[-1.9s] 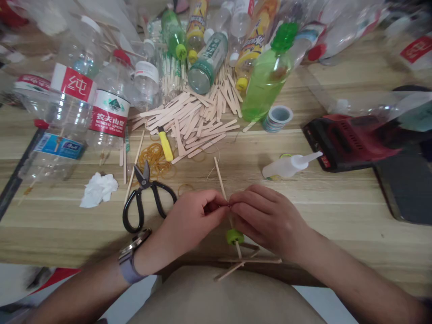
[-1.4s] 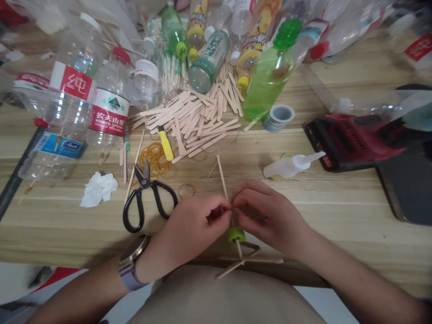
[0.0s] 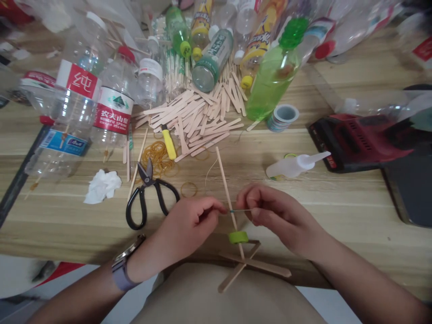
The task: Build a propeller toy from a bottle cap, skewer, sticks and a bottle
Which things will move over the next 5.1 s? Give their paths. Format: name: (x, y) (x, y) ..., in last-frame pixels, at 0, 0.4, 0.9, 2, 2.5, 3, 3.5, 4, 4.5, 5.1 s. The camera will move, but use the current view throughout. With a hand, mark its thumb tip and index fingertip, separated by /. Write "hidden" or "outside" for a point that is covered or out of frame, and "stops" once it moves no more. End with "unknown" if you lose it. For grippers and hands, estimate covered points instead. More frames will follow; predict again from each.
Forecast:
skewer propeller with green cap and crossed sticks: (238, 237) (243, 240) (244, 238) (251, 238) (249, 242) (252, 234) (253, 238) (265, 247) (251, 196) (240, 182)
thin cut rubber band strand: (237, 211) (233, 213) (234, 212) (233, 198) (233, 199) (240, 206) (238, 210) (238, 214) hidden hidden
left hand: (214, 213)/(226, 216) (214, 214)/(223, 224) (216, 214)/(224, 224) (232, 213)/(220, 228) (227, 215)/(221, 230) (219, 198)/(209, 218) (226, 208)/(235, 203) (219, 208)/(230, 223) (239, 192)/(242, 198) (230, 187)/(226, 197)
right hand: (248, 206)/(258, 217) (246, 211)/(255, 221) (247, 213)/(250, 219) (241, 205)/(246, 215) (242, 209)/(245, 217) (248, 197)/(253, 207) (247, 199)/(253, 209) (252, 205)/(256, 209) (252, 210)/(252, 213) (240, 204)/(245, 213)

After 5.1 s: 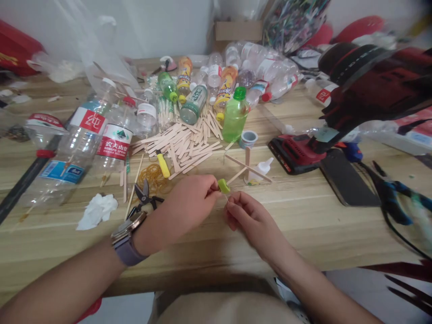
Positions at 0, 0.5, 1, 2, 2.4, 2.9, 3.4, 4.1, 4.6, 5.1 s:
skewer propeller with green cap and crossed sticks: (223, 187) (221, 188) (221, 194) (230, 209) (244, 196) (239, 191) (232, 187) (230, 183) (225, 191) (216, 196)
thin cut rubber band strand: hidden hidden hidden hidden (231, 218) (228, 212) (222, 205) stops
left hand: (216, 192)/(214, 200) (214, 196)/(215, 197) (221, 207)/(215, 203) (228, 220)/(226, 220) (230, 225)/(232, 222) (234, 219)/(230, 216) (225, 215)/(224, 209) (223, 210)/(214, 214) (222, 205)/(215, 211) (223, 206)/(219, 215)
right hand: (225, 204)/(230, 212) (245, 229)/(237, 224) (320, 262)/(326, 284) (248, 231)/(240, 223) (242, 197)/(232, 202) (223, 217)/(220, 221) (225, 200)/(227, 213) (220, 200)/(221, 212) (224, 203)/(224, 215) (226, 203)/(222, 210)

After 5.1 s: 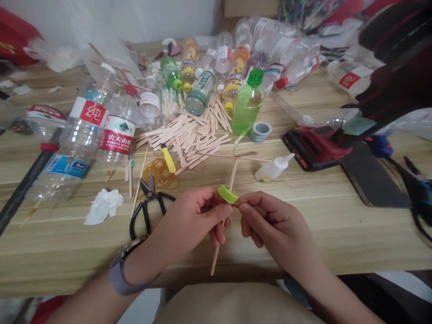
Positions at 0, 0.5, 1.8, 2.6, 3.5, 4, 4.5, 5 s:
skewer propeller with green cap and crossed sticks: (227, 195) (230, 198) (209, 192) (222, 185) (229, 189) (236, 194) (241, 194) (240, 195)
thin cut rubber band strand: (235, 204) (239, 207) (224, 209) (227, 215) (232, 217) (232, 222) (234, 225) (236, 229)
left hand: (236, 208)/(231, 217) (239, 210)/(234, 217) (222, 200)/(213, 206) (234, 212)/(226, 217) (237, 217)/(229, 225) (244, 224)/(230, 229) (247, 225)/(239, 231) (243, 224)/(234, 237)
right hand: (239, 204)/(234, 211) (243, 204)/(242, 214) (243, 213)/(234, 219) (230, 209)/(226, 212) (237, 214)/(238, 224) (241, 216)/(239, 229) (246, 216)/(233, 229) (238, 218)/(227, 228)

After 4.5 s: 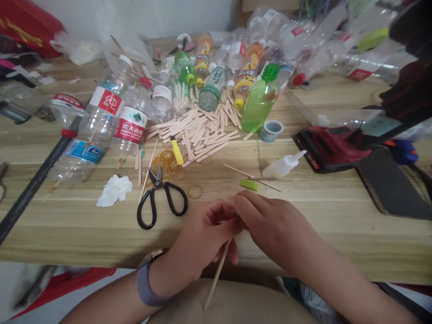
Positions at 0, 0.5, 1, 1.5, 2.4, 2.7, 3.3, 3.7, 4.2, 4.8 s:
skewer propeller with green cap and crossed sticks: (248, 187) (247, 188) (243, 186) (255, 192) (260, 195) (263, 198) (264, 200) (260, 196) (272, 207) (273, 211)
thin cut rubber band strand: (238, 217) (240, 220) (242, 224) (243, 238) (243, 242) (245, 246) (243, 241) (242, 238) hidden hidden
left hand: (252, 218)/(243, 224) (248, 216)/(237, 229) (239, 212)/(227, 229) (245, 218)/(240, 237) (247, 222)/(244, 242) (248, 224)/(245, 247) (250, 226)/(250, 248) (251, 220)/(243, 245) (255, 232)/(251, 258) (255, 231)/(251, 257)
right hand: (251, 209)/(237, 220) (242, 211)/(231, 220) (253, 214)/(243, 216) (238, 211)/(239, 223) (235, 217)/(233, 224) (242, 219)/(242, 232) (239, 222)/(233, 234) (244, 219)/(241, 230) (241, 228)/(236, 237) (246, 228)/(240, 235)

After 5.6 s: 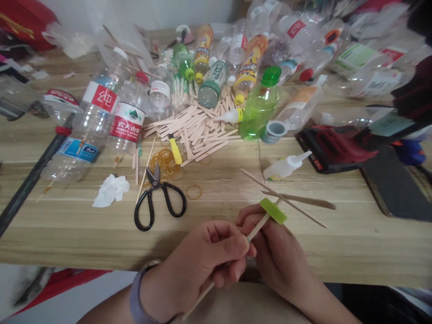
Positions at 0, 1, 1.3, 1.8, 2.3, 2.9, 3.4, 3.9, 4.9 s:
skewer propeller with green cap and crossed sticks: (270, 213) (258, 206) (251, 206) (228, 210) (222, 209) (221, 206) (225, 209) (228, 209) (235, 196)
thin cut rubber band strand: hidden (242, 227) (243, 230) (240, 224) (239, 219) (236, 223) (232, 220) (238, 219) (235, 223)
left hand: (258, 233)/(249, 256) (244, 234)/(247, 236) (246, 229)/(246, 235) (233, 218)/(230, 221) (229, 216)/(225, 218) (232, 215)/(227, 216) (237, 219)/(231, 219) (245, 217)/(235, 220) (244, 223)/(232, 228)
right hand: (249, 227)/(244, 236) (252, 233)/(245, 242) (250, 229)/(247, 241) (245, 220)/(244, 233) (245, 212)/(246, 219) (235, 222)/(237, 217) (239, 218)/(238, 232) (243, 211)/(250, 213) (243, 225)/(239, 231)

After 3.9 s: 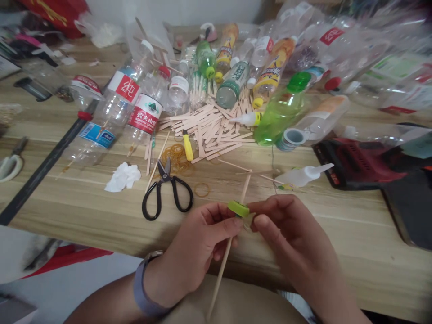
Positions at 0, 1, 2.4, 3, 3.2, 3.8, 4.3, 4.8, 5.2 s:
skewer propeller with green cap and crossed sticks: (238, 211) (247, 199) (254, 204) (252, 198) (252, 198) (257, 203) (262, 206) (262, 207) (268, 199)
thin cut rubber band strand: (248, 222) (244, 225) (244, 224) (244, 224) (247, 224) (250, 234) (250, 233) (249, 231) (248, 227)
left hand: (256, 221)/(244, 223) (255, 227)/(240, 230) (263, 231)/(242, 232) (264, 230)/(240, 231) (261, 231)/(240, 228) (265, 243)/(243, 238) (272, 251)/(255, 242) (267, 242)/(252, 246) (258, 236)/(251, 243)
right hand: (254, 215)/(260, 218) (251, 229)/(248, 234) (255, 228)/(251, 238) (254, 225)/(251, 239) (275, 219)/(263, 218) (245, 227)/(247, 230) (246, 230)/(246, 232) (244, 230)/(246, 229) (248, 229)/(249, 228)

